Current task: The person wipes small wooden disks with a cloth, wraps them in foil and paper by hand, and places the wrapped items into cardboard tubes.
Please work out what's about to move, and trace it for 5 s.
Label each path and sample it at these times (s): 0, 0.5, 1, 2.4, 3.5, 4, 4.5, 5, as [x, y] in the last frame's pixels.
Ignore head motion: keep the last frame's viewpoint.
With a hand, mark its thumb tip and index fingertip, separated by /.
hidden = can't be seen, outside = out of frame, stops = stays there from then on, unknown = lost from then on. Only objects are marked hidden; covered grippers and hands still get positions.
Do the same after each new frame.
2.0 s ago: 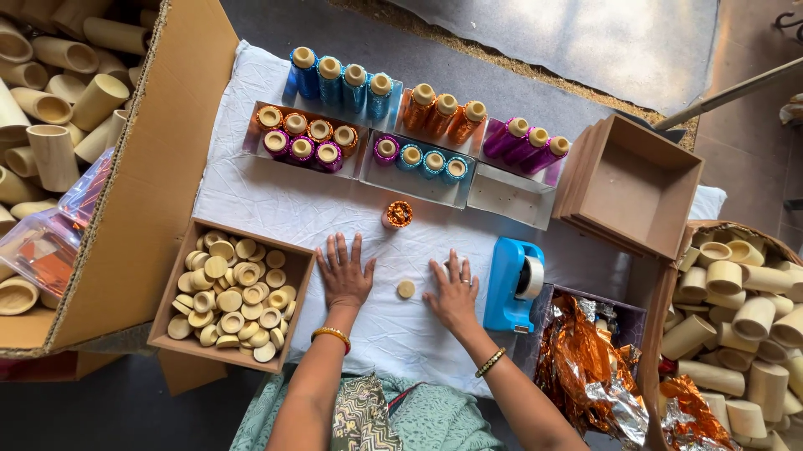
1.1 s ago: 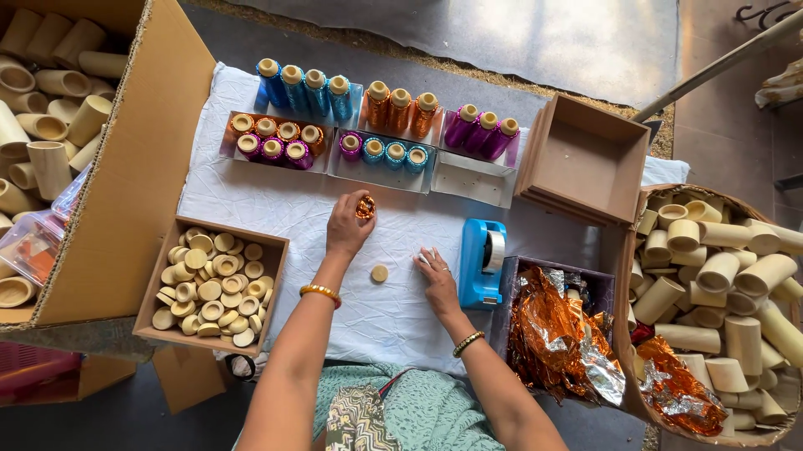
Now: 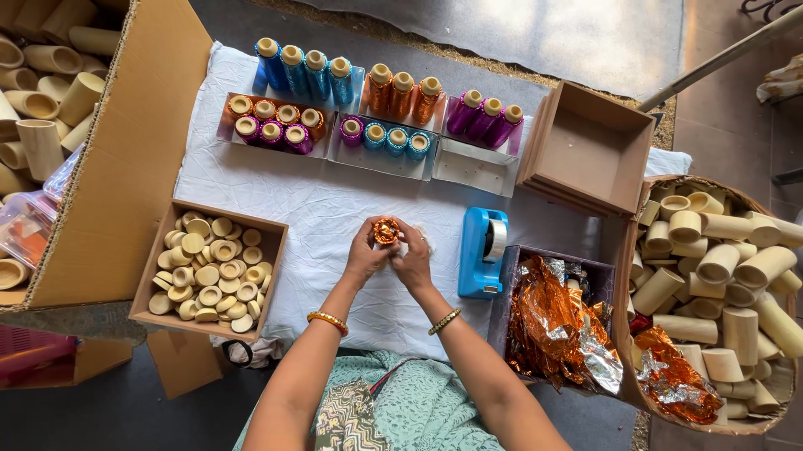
small white wiping cloth: [420, 241] [421, 238] [402, 237] [420, 247] [407, 250] [421, 270] [409, 259] [417, 260]
left hand: [399, 246]/[388, 219] [384, 230]/[391, 215] [385, 229]/[383, 208] [380, 237]/[385, 226] [384, 279]/[393, 264] [388, 273]/[395, 258] [401, 256]/[398, 242] [407, 256]/[404, 249]
right hand: [389, 247]/[393, 216] [391, 245]/[392, 215] [391, 225]/[388, 219] [387, 253]/[393, 223] [417, 249]/[409, 239] [425, 269]/[419, 262] [408, 265]/[404, 237] [419, 263]/[412, 237]

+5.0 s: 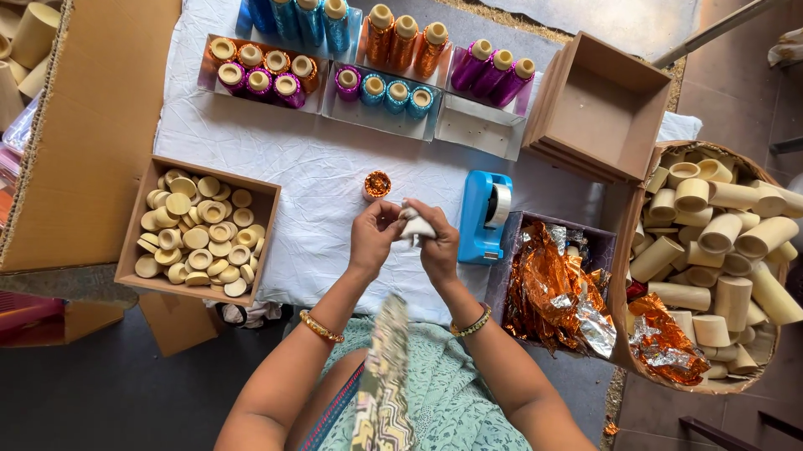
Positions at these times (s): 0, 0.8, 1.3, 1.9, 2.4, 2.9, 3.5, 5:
small white wiping cloth: [415, 227] [408, 227] [411, 220] [424, 212] [409, 211] [407, 213] [424, 204] hidden
left hand: [405, 222]/[402, 215] [395, 220]/[395, 212] [402, 214]/[399, 209] [400, 208]/[390, 185] [399, 207]/[396, 201] [401, 208]/[397, 203] [400, 203]/[397, 198] [397, 216]/[402, 203]
right hand: [418, 230]/[411, 202] [413, 229]/[405, 204] [412, 226]/[409, 198] [424, 212]/[424, 196] [407, 213]/[398, 194] [404, 210]/[404, 190] [422, 199]/[426, 179] [408, 227]/[403, 218]

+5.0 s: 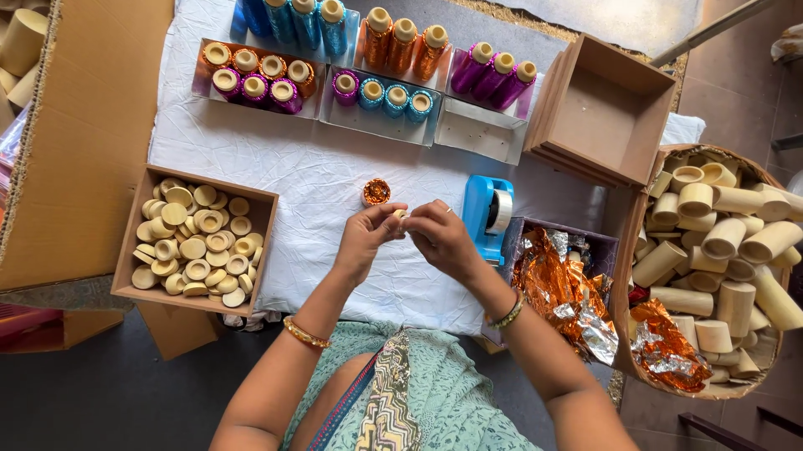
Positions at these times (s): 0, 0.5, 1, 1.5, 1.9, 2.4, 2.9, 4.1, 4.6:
small wooden disk: [399, 215] [394, 210] [378, 224] [382, 234] hidden hidden hidden hidden [407, 208]
small white wiping cloth: hidden [432, 213] [387, 216] [389, 222] [382, 220] [387, 215] [392, 216] [414, 230] [418, 219]
left hand: [398, 219]/[403, 205] [394, 210]/[398, 196] [366, 198]/[401, 189] [375, 202]/[395, 185] [384, 198]/[404, 180] [382, 196]/[401, 176] [380, 196]/[399, 179] [395, 200]/[398, 176] [402, 208]/[398, 190]
right hand: [409, 231]/[404, 222] [438, 211]/[435, 195] [391, 230]/[383, 207] [398, 236]/[387, 215] [384, 246]/[377, 226] [402, 236]/[386, 218] [397, 228]/[386, 212] [407, 225]/[404, 206] [415, 219]/[421, 198]

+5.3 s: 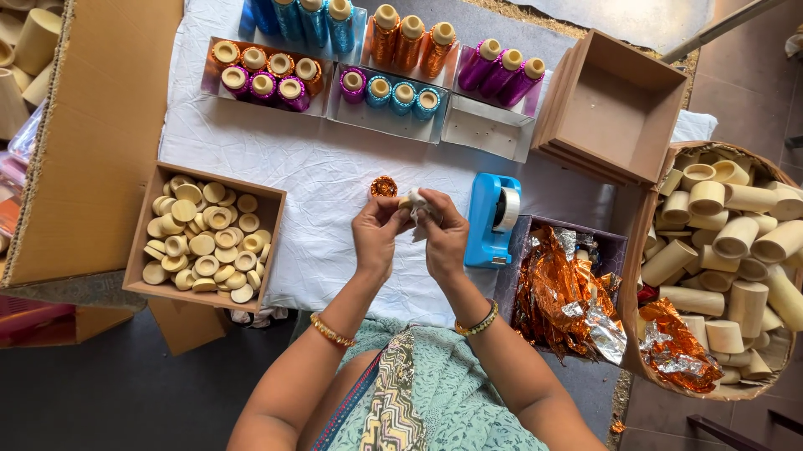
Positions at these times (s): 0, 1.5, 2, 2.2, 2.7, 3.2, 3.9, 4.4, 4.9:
left hand: [406, 210]/[405, 203] [405, 209]/[404, 202] [397, 209]/[395, 205] [405, 209]/[401, 205] [401, 214]/[398, 209] [405, 209]/[401, 203] [402, 210]/[405, 187] [397, 210]/[418, 210] [401, 220]/[408, 207]
right hand: [417, 211]/[422, 192] [418, 213]/[419, 196] [409, 218]/[403, 201] [415, 213]/[420, 193] [410, 221]/[404, 203] [419, 213]/[420, 192] [421, 212]/[426, 195] [415, 231]/[409, 227] [415, 227]/[411, 221]

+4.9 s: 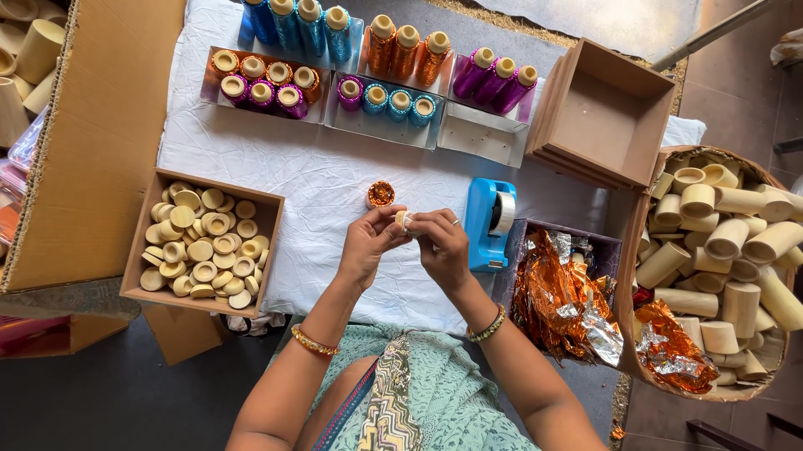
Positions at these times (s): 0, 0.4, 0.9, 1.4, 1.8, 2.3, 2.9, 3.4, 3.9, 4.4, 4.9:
small wooden disk: [401, 219] [416, 219] [414, 221] [416, 218] [417, 224] [381, 227] [383, 193] [384, 196] [385, 198] [383, 196] [385, 202]
small white wiping cloth: [412, 223] [432, 231] [425, 228] [421, 229] [432, 239] [439, 224] stops
left hand: [400, 224]/[407, 211] [420, 229]/[419, 205] [414, 224]/[418, 212] [416, 223]/[420, 212] [418, 234]/[416, 213] [377, 223]/[377, 211] [368, 198]/[366, 182] [377, 201]/[377, 184] [379, 201]/[378, 185] stops
right hand: [414, 230]/[409, 224] [426, 225]/[427, 212] [424, 232]/[424, 227] [424, 234]/[420, 230] [430, 235]/[430, 226] [392, 253]/[399, 214] [375, 206]/[383, 177] [376, 211]/[381, 185] [386, 204]/[386, 184] [385, 201]/[386, 185] [388, 195]/[387, 184]

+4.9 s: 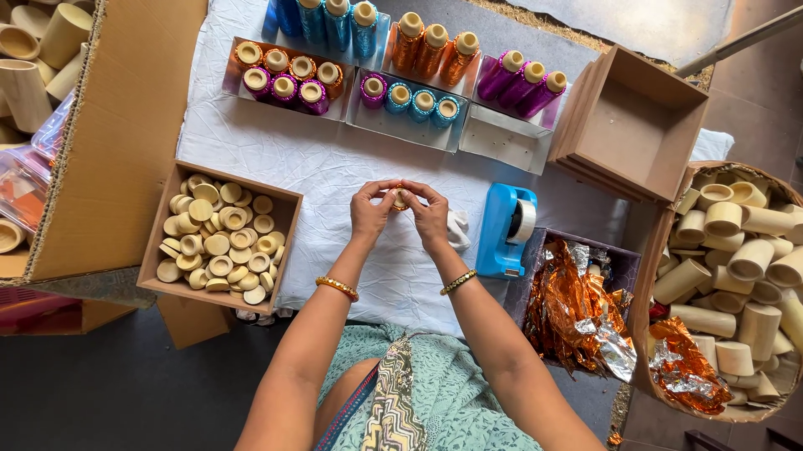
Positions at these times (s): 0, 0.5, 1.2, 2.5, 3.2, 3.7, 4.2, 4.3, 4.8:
orange foil-wrapped tube: [398, 200] [397, 198] [397, 197] [488, 115] stops
small wooden disk: [399, 199] [397, 195] [398, 193] [496, 109] stops
small white wiping cloth: [458, 229] [458, 229] [458, 229] [458, 229] [458, 229] [458, 229] [428, 240] [430, 232] [370, 192]
left hand: [395, 192]/[398, 182] [392, 201]/[393, 179] [390, 194]/[395, 175] [384, 257]/[374, 198] [384, 254]/[376, 196] [381, 255]/[374, 196] [386, 236]/[380, 205] [412, 232]/[411, 213] [368, 187]/[369, 187]
right hand: [403, 192]/[402, 181] [404, 195]/[404, 177] [388, 216]/[401, 174] [480, 124]/[500, 95] [477, 126]/[502, 91] [466, 194]/[476, 168] [430, 250]/[416, 240] [427, 239]/[426, 220] [430, 267]/[427, 248]

